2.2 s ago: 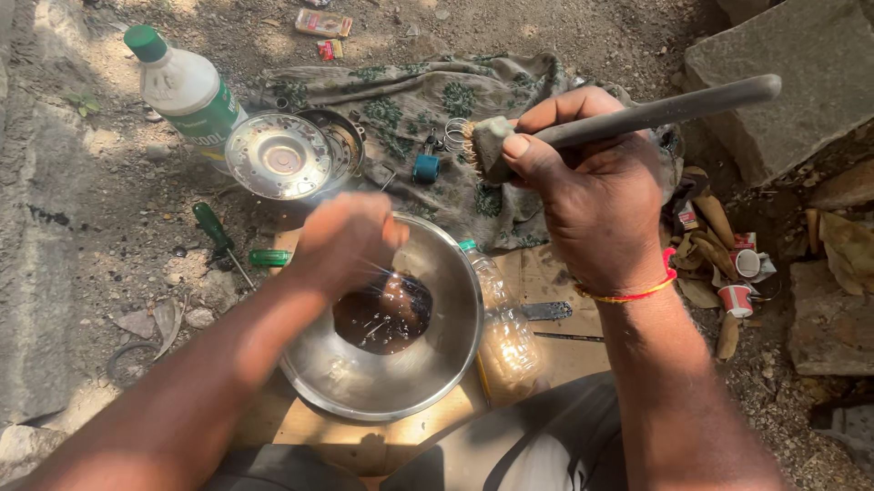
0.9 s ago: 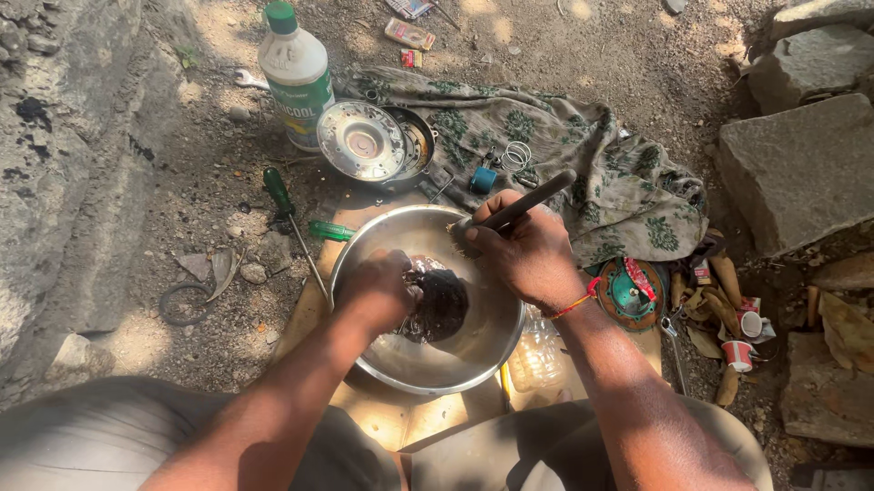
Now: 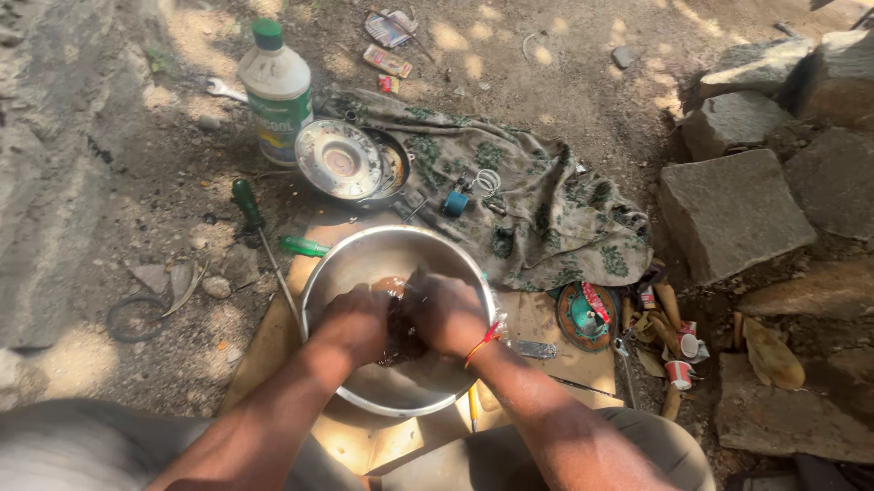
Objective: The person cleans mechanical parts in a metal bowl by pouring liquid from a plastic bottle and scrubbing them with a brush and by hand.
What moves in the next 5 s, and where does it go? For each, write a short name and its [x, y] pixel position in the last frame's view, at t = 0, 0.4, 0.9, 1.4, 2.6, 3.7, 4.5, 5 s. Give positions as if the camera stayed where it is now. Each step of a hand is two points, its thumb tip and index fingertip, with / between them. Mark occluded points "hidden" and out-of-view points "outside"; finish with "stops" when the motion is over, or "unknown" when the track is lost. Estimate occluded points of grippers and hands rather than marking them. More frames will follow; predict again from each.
grey-handled cleaning brush: [415, 289] [479, 236] [442, 266] [438, 271] [443, 272] [423, 290] [436, 272] [437, 279]
small metal parts: [384, 294] [385, 289] [385, 291] [388, 292] [394, 270] [381, 258] [389, 274] [391, 282]
left hand: [379, 315]/[382, 304] [388, 301]/[397, 277] [386, 297]/[398, 283] [384, 296]/[404, 282] [389, 270]/[399, 252] [391, 274]/[383, 240] [389, 283]/[403, 268] [380, 271]/[397, 264]
right hand: [411, 300]/[415, 297] [438, 259]/[444, 247] [404, 292]/[406, 281] [407, 293]/[407, 285] [412, 285]/[417, 285] [407, 310]/[414, 301] [403, 282]/[411, 281] [404, 293]/[415, 292]

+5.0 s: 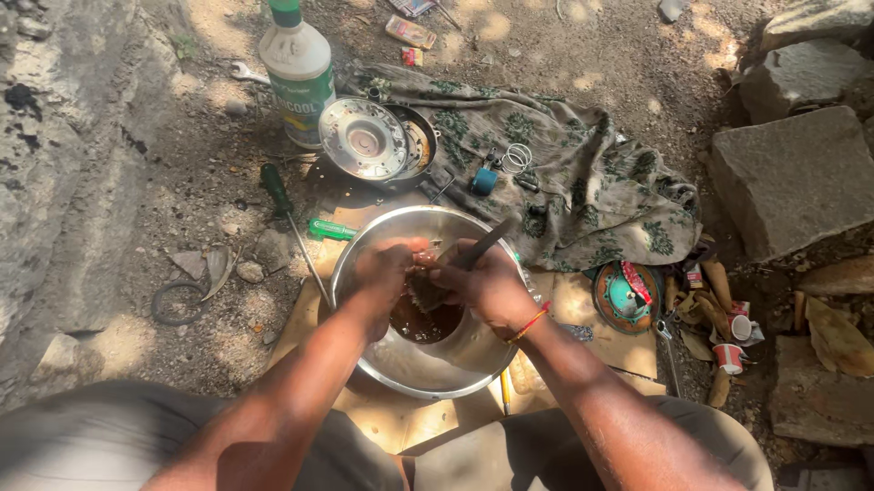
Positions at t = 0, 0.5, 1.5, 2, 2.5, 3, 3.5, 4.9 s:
grey-handled cleaning brush: [466, 259] [520, 219] [473, 242] [478, 240] [491, 234] [489, 239] [472, 252] [512, 224]
left hand: [407, 251]/[425, 244] [424, 288]/[422, 269] [420, 258]/[426, 253] [418, 254]/[421, 251] [422, 256]/[423, 260] [421, 255]/[419, 263] [428, 254]/[427, 268] [433, 226]/[447, 233]
right hand: [432, 274]/[443, 273] [486, 232]/[494, 235] [462, 255]/[462, 245] [449, 251]/[454, 243] [455, 250]/[461, 242] [461, 256]/[467, 248] [445, 267]/[445, 258] [487, 220]/[482, 221]

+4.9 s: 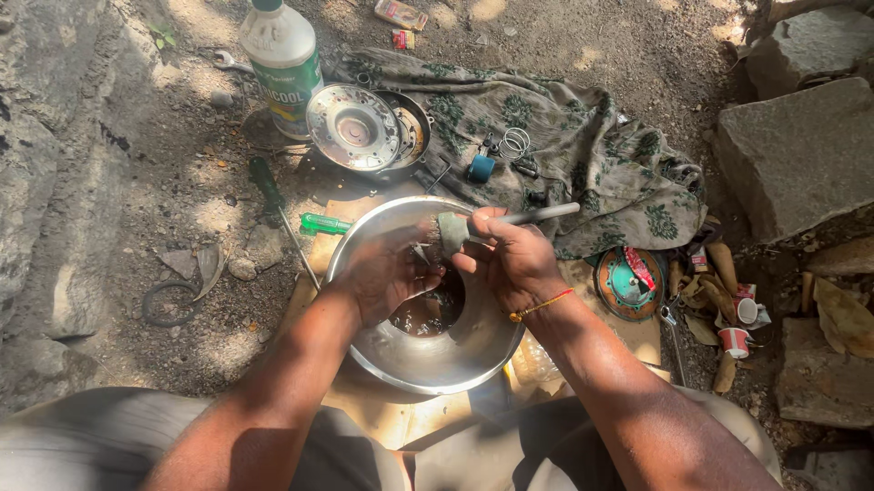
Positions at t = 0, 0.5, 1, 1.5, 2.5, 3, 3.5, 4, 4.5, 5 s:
grey-handled cleaning brush: [505, 221] [509, 218] [532, 200] [560, 174] [537, 253] stops
left hand: [424, 226]/[440, 233] [434, 251]/[447, 241] [439, 309]/[439, 292] [431, 310]/[430, 281] [346, 238]/[349, 230] [346, 243]/[349, 231] [347, 236]/[355, 223] [357, 234]/[363, 226] stops
right hand: [480, 218]/[475, 218] [496, 206]/[486, 209] [511, 190]/[504, 190] [522, 182]/[529, 168] [412, 306]/[408, 277] [391, 338]/[379, 301] [417, 306]/[414, 287] [405, 283]/[428, 263] [405, 296]/[428, 272] [396, 340]/[402, 337]

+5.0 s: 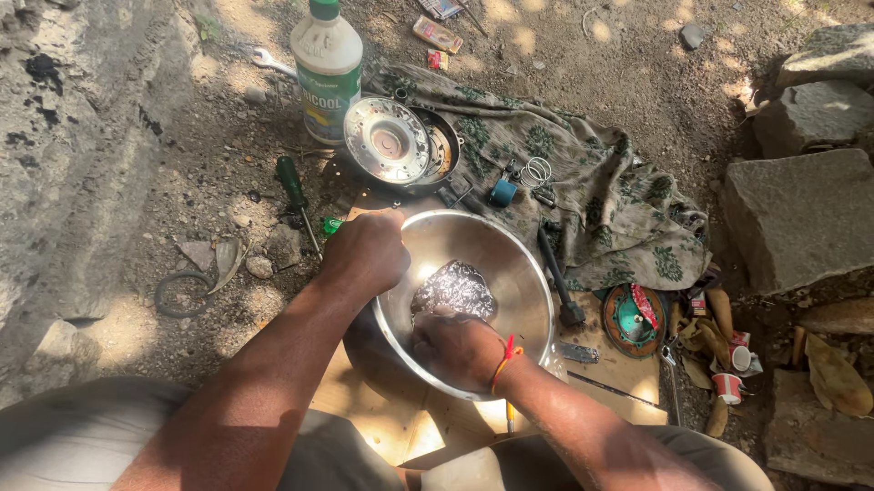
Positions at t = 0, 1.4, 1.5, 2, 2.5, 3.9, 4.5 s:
stainless steel bowl: [463, 304] [452, 318] [454, 319] [464, 306] [462, 310] [468, 307] [469, 306]
small metal parts: hidden [474, 322] [490, 262] [503, 137] [495, 158] stops
left hand: [391, 242]/[397, 232] [397, 259]/[388, 261] [393, 247]/[393, 241] [405, 250]/[402, 246] [415, 238]/[406, 236] stops
right hand: [419, 349]/[422, 345] [452, 316]/[456, 308] [478, 289]/[480, 281] [506, 149]/[502, 149] [491, 252]/[484, 244] [429, 364]/[433, 365] [425, 352]/[444, 360]

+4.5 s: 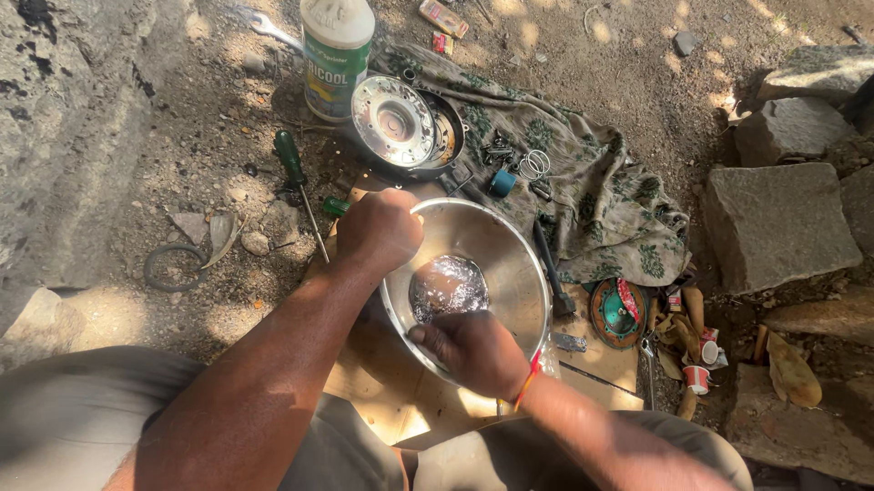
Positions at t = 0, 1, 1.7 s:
stainless steel bowl: [464, 292] [455, 300] [449, 306]
left hand: [412, 216]/[410, 216] [412, 218]/[402, 218] [406, 225]/[399, 230]
right hand: [419, 335]/[437, 344] [511, 174]/[506, 179] [435, 294]/[432, 272]

